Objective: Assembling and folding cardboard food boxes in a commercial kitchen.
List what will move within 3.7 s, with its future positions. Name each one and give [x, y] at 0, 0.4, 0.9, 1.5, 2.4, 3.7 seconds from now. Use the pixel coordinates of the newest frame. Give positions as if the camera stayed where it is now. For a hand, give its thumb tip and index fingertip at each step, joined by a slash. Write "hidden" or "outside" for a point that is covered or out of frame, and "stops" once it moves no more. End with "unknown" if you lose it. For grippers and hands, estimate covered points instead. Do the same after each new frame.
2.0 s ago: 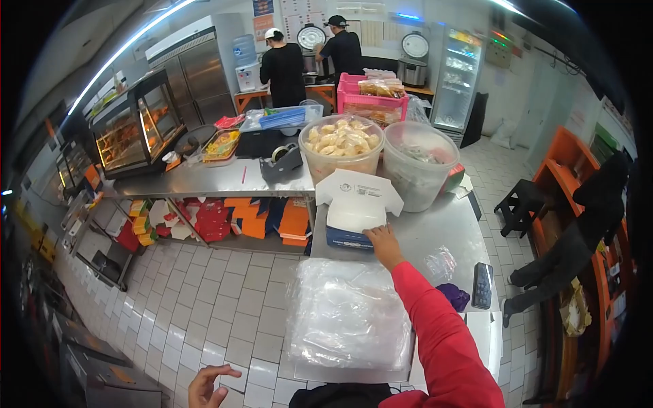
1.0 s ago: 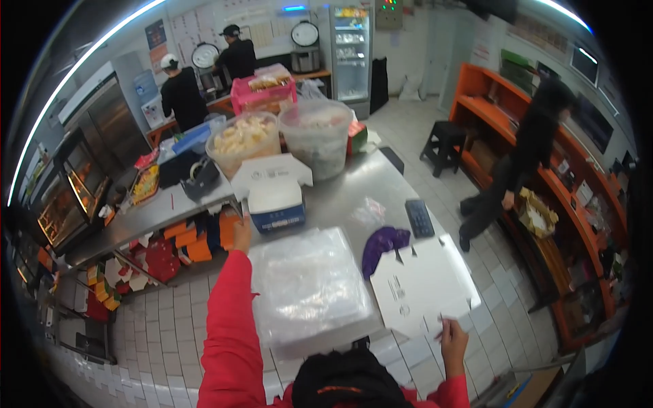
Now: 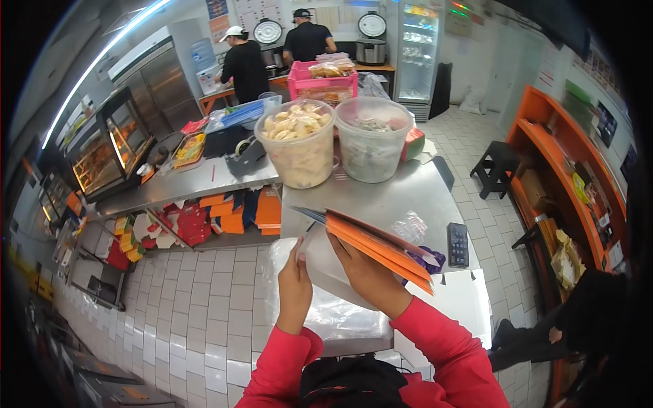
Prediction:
stack of assembled blue and white food boxes: [352, 255] [323, 281] [281, 290] [158, 310] [291, 268] [311, 191]
left hand: [300, 254]/[299, 236] [275, 279]/[273, 257] [235, 292]/[231, 274] [141, 333]/[140, 329] [256, 287]/[241, 270] [229, 320]/[229, 313]
right hand: [353, 258]/[334, 232] [332, 283]/[316, 261] [281, 289]/[269, 279] [234, 361]/[223, 357] [325, 274]/[336, 258] [375, 265]/[377, 261]

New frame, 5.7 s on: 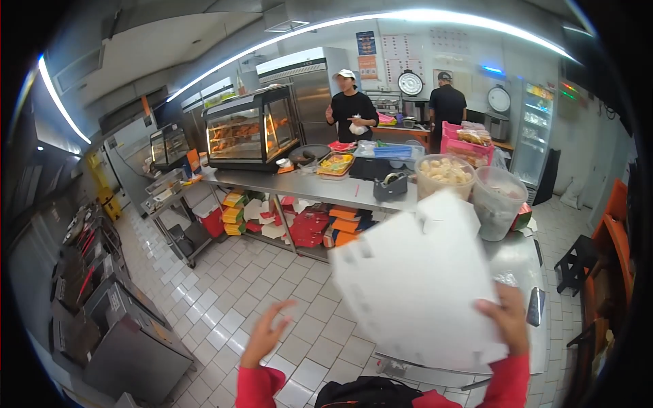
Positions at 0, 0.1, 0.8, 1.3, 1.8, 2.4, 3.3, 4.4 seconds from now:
stack of flat white cardboard box blanks: [418, 283] [316, 289] [236, 306] [265, 249] [295, 212] [309, 169] [345, 165] [383, 139]
left hand: [298, 323]/[299, 307] [234, 291]/[225, 264] [212, 294]/[215, 290] [245, 233]/[248, 237] [285, 203]/[287, 205] [308, 164]/[317, 168] [336, 159]/[342, 163] [361, 126]/[360, 118]
right hand: [486, 308]/[483, 302] [364, 308]/[366, 301] [257, 301]/[254, 305] [278, 237]/[274, 245] [302, 201]/[304, 211] [319, 171]/[322, 176] [351, 161]/[356, 166] [475, 108]/[486, 106]

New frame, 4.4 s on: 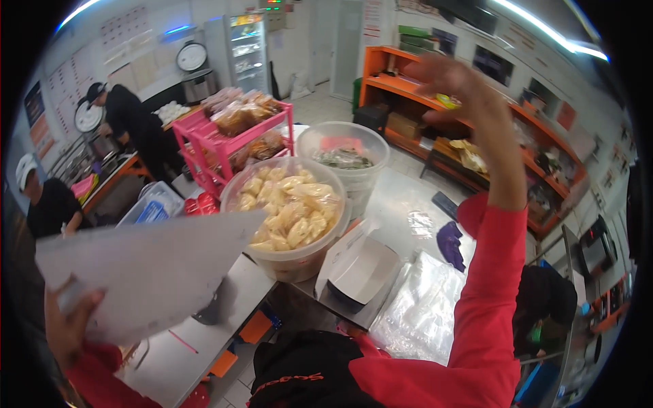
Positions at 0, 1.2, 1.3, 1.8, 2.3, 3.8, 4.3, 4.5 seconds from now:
stack of flat white cardboard box blanks: [148, 273] [300, 204] [305, 200] [310, 200] [289, 191] stops
left hand: [92, 296]/[73, 273] [187, 229]/[192, 238] [190, 247]/[197, 254] [203, 231]/[208, 219] [216, 205]/[228, 200] outside/[195, 407] unknown
right hand: [455, 81]/[432, 63] [356, 173]/[354, 180] [358, 166]/[357, 175] [360, 170]/[371, 168] [366, 165]/[367, 159] [247, 351]/[244, 343] outside outside

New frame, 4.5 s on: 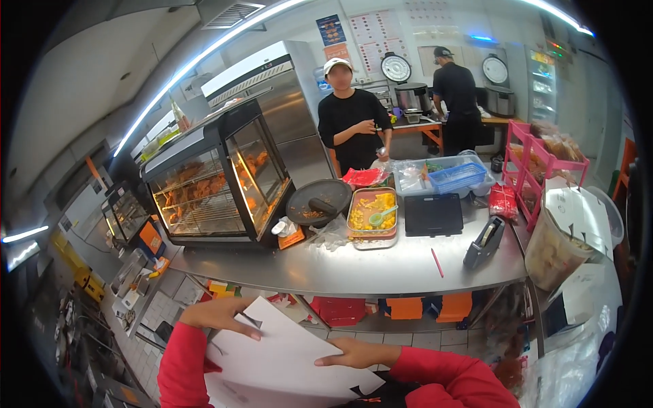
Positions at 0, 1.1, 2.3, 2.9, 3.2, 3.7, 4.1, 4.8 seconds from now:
blue and white cardboard box blank: [284, 362] [318, 354] [337, 364] [345, 351] [279, 328] [323, 335] [364, 371] [365, 366]
left hand: [260, 335]/[265, 308] [304, 335]/[312, 320] [328, 337]/[327, 332] [322, 324]/[318, 317] [231, 317]/[231, 309] [286, 340]/[262, 322] [328, 352]/[334, 333] [312, 336]/[325, 330]
right hand: [320, 360]/[314, 346] [333, 328]/[329, 309] [345, 326]/[345, 323] [358, 320]/[347, 325] [354, 345]/[339, 336] [369, 327]/[372, 315] [362, 345]/[358, 321] [352, 344]/[343, 333]

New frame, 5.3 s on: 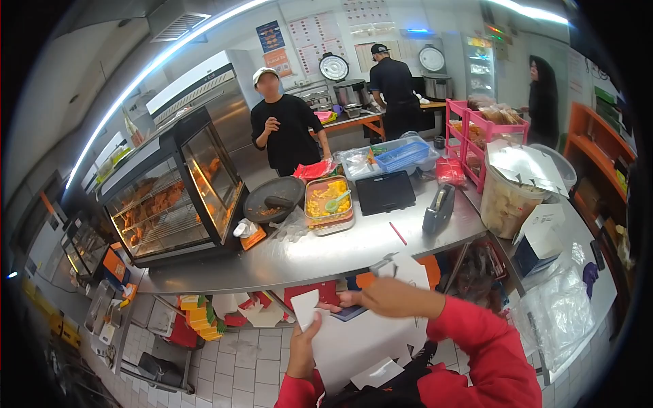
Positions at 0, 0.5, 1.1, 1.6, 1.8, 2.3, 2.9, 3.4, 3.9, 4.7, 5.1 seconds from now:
blue and white cardboard box blank: [362, 331] [349, 316] [330, 310] [314, 296] [332, 286] [340, 262] [350, 274] [344, 277] [346, 274] [348, 281] [345, 283]
left hand: [319, 313]/[328, 309] [294, 309]/[308, 305] [281, 301]/[293, 296] [300, 277]/[308, 274] [316, 263]/[316, 256] [317, 249]/[314, 249] [318, 259]/[316, 258] [321, 264]/[320, 259] [337, 260]/[321, 257] [325, 264]/[317, 263] [322, 268]/[317, 272]
right hand: [348, 304]/[348, 299] [320, 300]/[312, 292] [303, 286]/[303, 285] [327, 302]/[317, 275] [347, 273]/[336, 259] [342, 231]/[344, 233] [329, 301]/[315, 293] [344, 273]/[336, 260] [346, 257]/[342, 249] [314, 257]/[323, 259] [314, 255]/[324, 257]

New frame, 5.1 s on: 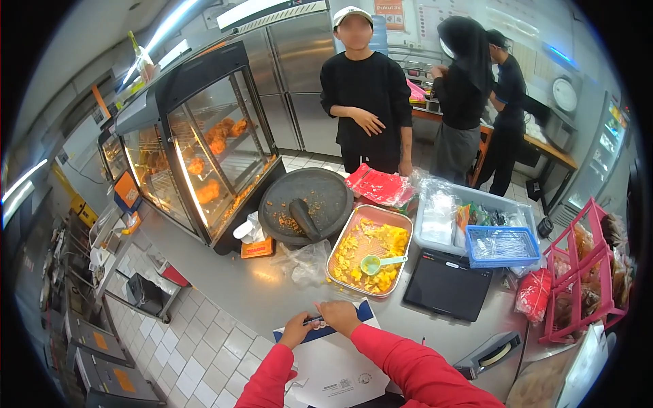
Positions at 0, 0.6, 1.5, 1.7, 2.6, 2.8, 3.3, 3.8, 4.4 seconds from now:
blue and white cardboard box blank: [333, 355] [324, 356] [301, 337] [306, 338] stops
left hand: [319, 322]/[313, 319] [305, 329]/[305, 314] [283, 335]/[288, 320] [296, 359]/[301, 335] [298, 363]/[308, 339] [302, 362]/[312, 341] [305, 367]/[315, 344] [304, 363]/[313, 349] [310, 363]/[321, 341]
right hand: [317, 307]/[328, 312] [304, 313]/[307, 307] [303, 346]/[298, 329] [315, 349]/[307, 337] [326, 380]/[324, 366] [281, 325]/[288, 321] [270, 319]/[278, 314] [272, 320]/[274, 311] [286, 307]/[293, 301]

